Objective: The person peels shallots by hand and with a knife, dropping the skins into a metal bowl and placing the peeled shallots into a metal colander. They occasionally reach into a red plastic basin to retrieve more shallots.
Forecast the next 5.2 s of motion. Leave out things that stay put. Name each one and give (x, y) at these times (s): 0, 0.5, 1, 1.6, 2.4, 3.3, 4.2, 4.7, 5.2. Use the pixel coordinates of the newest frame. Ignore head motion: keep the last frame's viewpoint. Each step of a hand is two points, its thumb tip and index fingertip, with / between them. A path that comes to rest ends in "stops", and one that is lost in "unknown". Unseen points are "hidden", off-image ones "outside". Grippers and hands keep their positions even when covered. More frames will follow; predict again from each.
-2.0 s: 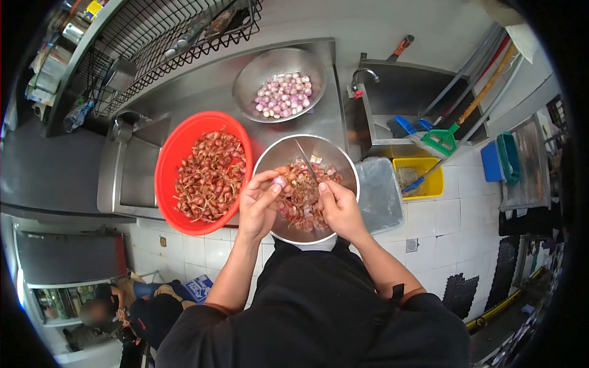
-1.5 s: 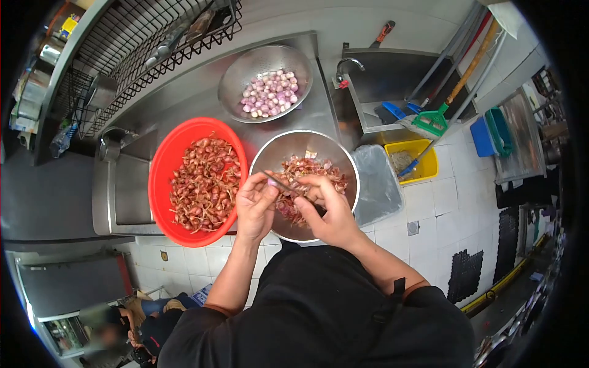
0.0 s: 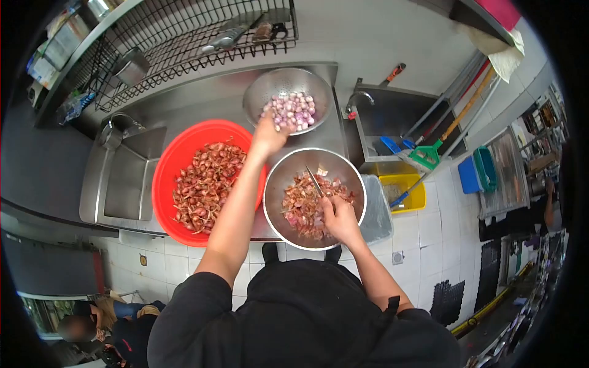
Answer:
small paring knife: (318, 187) (313, 186) (308, 190) (320, 199) (299, 199) (307, 175) (320, 178) (299, 186) (306, 179)
round purple shallot: hidden hidden hidden (219, 180) (288, 194) (302, 188) (284, 186) (294, 189) (297, 188)
left hand: (291, 124)/(273, 105) (239, 172)/(239, 171) (234, 182)/(235, 179) (217, 179)/(219, 176) (290, 194)/(288, 180) (291, 186)/(299, 174) (282, 187)/(282, 175) (296, 190)/(290, 179) (299, 193)/(294, 180)
right hand: (324, 198)/(326, 204) (319, 193)/(318, 185) (315, 199)/(312, 203) (313, 207)/(319, 200) (309, 210)/(307, 186) (316, 193)/(309, 183) (328, 192)/(326, 182) (311, 205)/(309, 187) (316, 194)/(309, 182)

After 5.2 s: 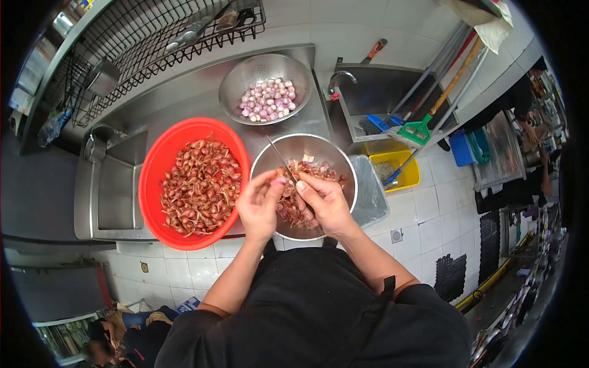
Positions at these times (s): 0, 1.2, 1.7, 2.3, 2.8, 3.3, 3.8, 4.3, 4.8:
small paring knife: (288, 169) (275, 186) (278, 186) (283, 185) (286, 179) (284, 173) (302, 174) (307, 179) (271, 184)
round purple shallot: (280, 180) (269, 178) (272, 178) (269, 176) (272, 177) (274, 178) (293, 172) (297, 183) (261, 179)
left hand: (282, 185)/(276, 172) (266, 182)/(266, 167) (266, 182)/(271, 170) (264, 177)/(269, 168) (266, 180)/(266, 170) (270, 183)/(268, 167) (290, 175)/(287, 161) (297, 184)/(290, 173) (259, 183)/(260, 164)
right hand: (300, 184)/(293, 172) (290, 200)/(288, 180) (290, 196)/(285, 172) (293, 191)/(287, 172) (295, 189)/(287, 174) (296, 187)/(286, 171) (318, 186)/(308, 164) (326, 190)/(314, 173) (285, 193)/(278, 173)

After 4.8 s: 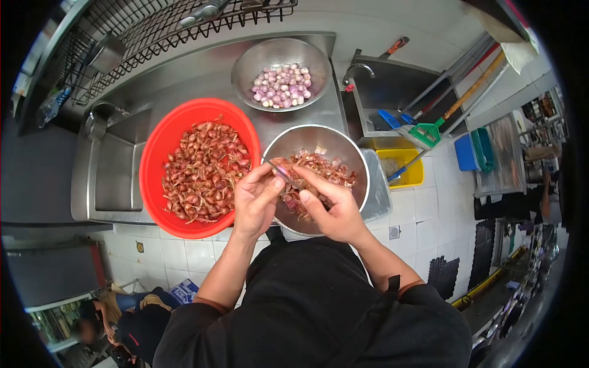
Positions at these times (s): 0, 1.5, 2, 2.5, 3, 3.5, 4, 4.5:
small paring knife: (291, 181) (318, 168) (313, 163) (309, 175) (316, 177) (320, 189) (310, 174) (307, 187)
round purple shallot: (280, 174) (307, 175) (304, 180) (300, 177) (291, 175) (291, 176) (302, 178) (300, 175)
left hand: (278, 179)/(279, 157) (299, 179)/(302, 160) (299, 185)/(300, 162) (300, 182)/(295, 164) (286, 178)/(288, 159) (288, 179)/(284, 161) (297, 182)/(293, 166) (288, 178)/(290, 159)
right hand: (305, 191)/(298, 169) (333, 186)/(322, 168) (330, 183)/(317, 171) (322, 193)/(315, 168) (327, 181)/(328, 187) (324, 195)/(329, 186) (323, 188)/(315, 167) (322, 195)/(313, 170)

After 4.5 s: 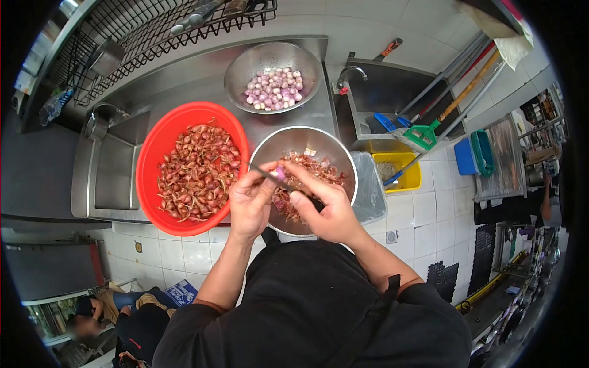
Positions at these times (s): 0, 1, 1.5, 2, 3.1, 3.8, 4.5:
small paring knife: (283, 185) (255, 155) (301, 183) (320, 166) (288, 168) (312, 183) (292, 177)
round purple shallot: (279, 173) (233, 171) (251, 171) hidden hidden hidden hidden
slim pale shallot: hidden hidden hidden hidden hidden (190, 186) (285, 172)
left hand: (267, 176)/(269, 158) (226, 173)/(232, 157) (241, 167)/(252, 159) (267, 93)/(270, 99) (170, 185)/(172, 181) (196, 184)/(189, 179) (282, 175)/(277, 162)
right hand: (297, 192)/(290, 168) (264, 177)/(261, 160) (301, 176)/(296, 176) (328, 177)/(328, 186) (291, 180)/(296, 186) (308, 183)/(306, 174) (303, 192)/(301, 165)

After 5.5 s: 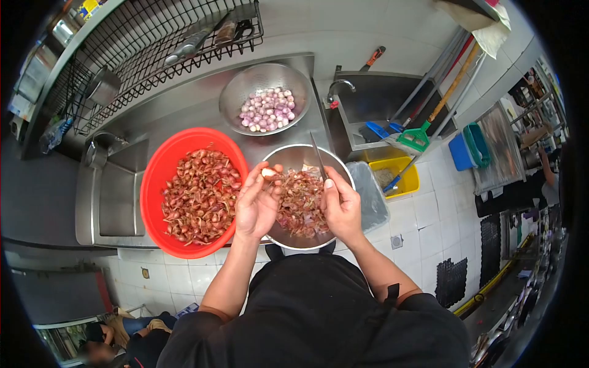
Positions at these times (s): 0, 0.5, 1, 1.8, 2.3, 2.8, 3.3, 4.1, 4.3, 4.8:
small paring knife: (322, 168) (286, 188) (288, 189) (305, 182) (299, 191) (283, 181) (302, 176) (283, 191) (281, 193) (285, 184)
slim pale shallot: (270, 173) (274, 185) (278, 191) (270, 178) (270, 185) (274, 188) (269, 181) (280, 184) stops
left hand: (258, 174)/(264, 159) (274, 188)/(265, 177) (281, 194)/(273, 182) (262, 182)/(269, 170) (275, 191)/(264, 178) (275, 193)/(265, 183) (262, 182)/(268, 167) (272, 186)/(277, 176) (274, 189)/(277, 177) (275, 193)/(276, 175)
right hand: (324, 182)/(318, 171) (300, 206)/(295, 192) (298, 202)/(297, 175) (315, 191)/(313, 177) (304, 200)/(300, 178) (291, 195)/(282, 178) (312, 189)/(313, 193) (298, 204)/(301, 192) (294, 204)/(293, 177) (298, 198)/(290, 179)

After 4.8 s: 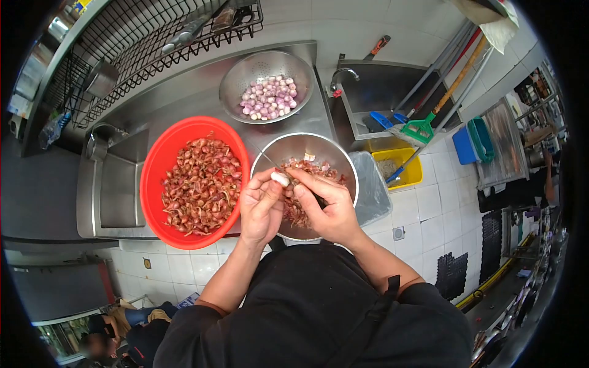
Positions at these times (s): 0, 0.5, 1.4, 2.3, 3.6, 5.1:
small paring knife: (284, 174) (285, 173) (302, 168) (286, 196) (294, 172) (324, 171)
left hand: (274, 183)/(276, 165) (274, 187)/(273, 166) (268, 184)/(271, 166) (272, 192)/(272, 174) (271, 176)/(270, 164) (275, 129)/(267, 124)
right hand: (298, 189)/(291, 170) (298, 188)/(288, 171) (314, 185)/(313, 168) (291, 198)/(283, 178) (298, 180)/(291, 162) (324, 174)/(326, 186)

